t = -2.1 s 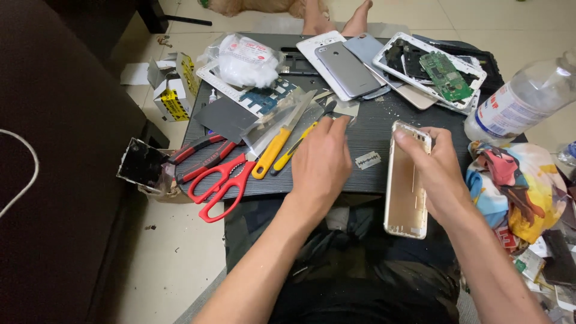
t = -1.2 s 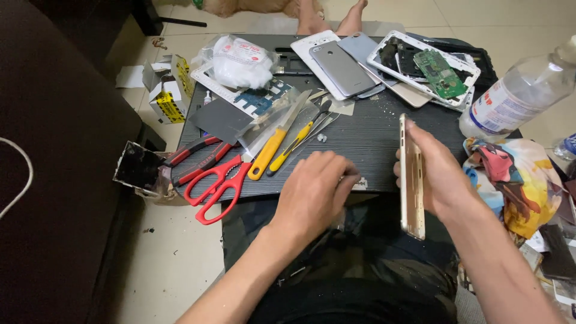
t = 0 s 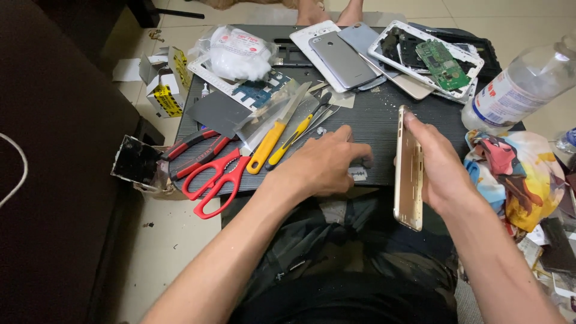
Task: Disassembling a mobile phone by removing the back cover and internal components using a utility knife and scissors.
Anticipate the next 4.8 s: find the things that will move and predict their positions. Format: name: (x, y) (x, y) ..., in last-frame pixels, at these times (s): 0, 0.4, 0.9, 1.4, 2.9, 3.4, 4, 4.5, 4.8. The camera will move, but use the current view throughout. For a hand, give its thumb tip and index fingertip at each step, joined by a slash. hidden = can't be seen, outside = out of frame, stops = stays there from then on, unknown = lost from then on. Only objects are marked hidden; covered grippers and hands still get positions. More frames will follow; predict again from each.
gold phone back cover: (409, 169) (409, 170) (408, 170) (408, 170) (406, 148) stops
double-edge razor blade: (356, 174) (360, 163) (349, 142) (350, 142) (343, 142) stops
yellow-handled knife: (277, 129) (277, 129) (277, 129) (277, 129) (280, 115) (273, 183) (281, 184) stops
left hand: (344, 179)/(367, 162) (343, 159)/(362, 135) (335, 147)/(339, 135) (338, 156)/(349, 137) (281, 124)/(275, 108) (284, 187)/(292, 159) (286, 191)/(303, 160) stops
right hand: (414, 117)/(400, 131) (411, 116)/(407, 131) (411, 118)/(408, 132) (411, 118)/(408, 130) (359, 142)/(353, 124) (350, 150)/(348, 138) stops

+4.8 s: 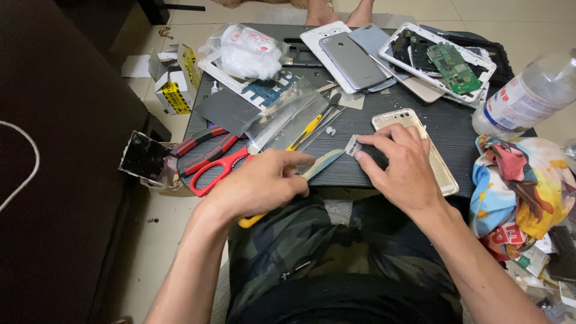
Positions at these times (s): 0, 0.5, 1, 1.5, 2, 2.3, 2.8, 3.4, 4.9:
gold phone back cover: (417, 152) (417, 152) (417, 152) (417, 152) (417, 152) (417, 152) (417, 152) (417, 152) (417, 179)
double-edge razor blade: (354, 145) (356, 148) (359, 147) (358, 145) (361, 143) (364, 143) (380, 126) (370, 132) (381, 110)
yellow-handled knife: (293, 186) (301, 184) (292, 188) (299, 186) (299, 181) (301, 183) (300, 122) (307, 124) (307, 124)
left hand: (297, 191)/(313, 162) (310, 187)/(318, 165) (298, 186)/(311, 171) (309, 181)/(319, 164) (310, 177)/(315, 156) (312, 179)/(317, 157) (299, 125)/(302, 108) (368, 140)/(363, 130) (378, 117)/(377, 111)
right hand: (361, 153)/(358, 140) (359, 154)/(362, 147) (362, 153)/(368, 137) (364, 153)/(370, 137) (357, 155)/(370, 132) (366, 144)/(367, 140) (383, 134)/(379, 137) (387, 129)/(377, 137) (409, 127)/(369, 132)

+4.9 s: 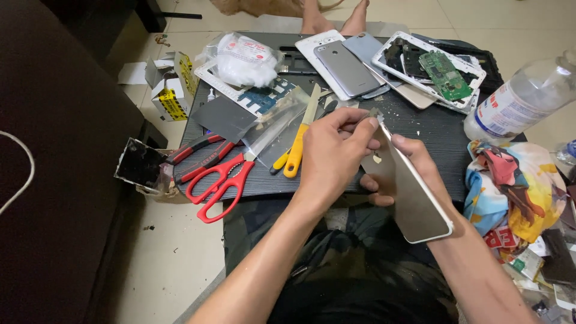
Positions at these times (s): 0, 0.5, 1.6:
right hand: (402, 132)/(364, 137) (405, 129)/(365, 137) (401, 132)/(375, 142)

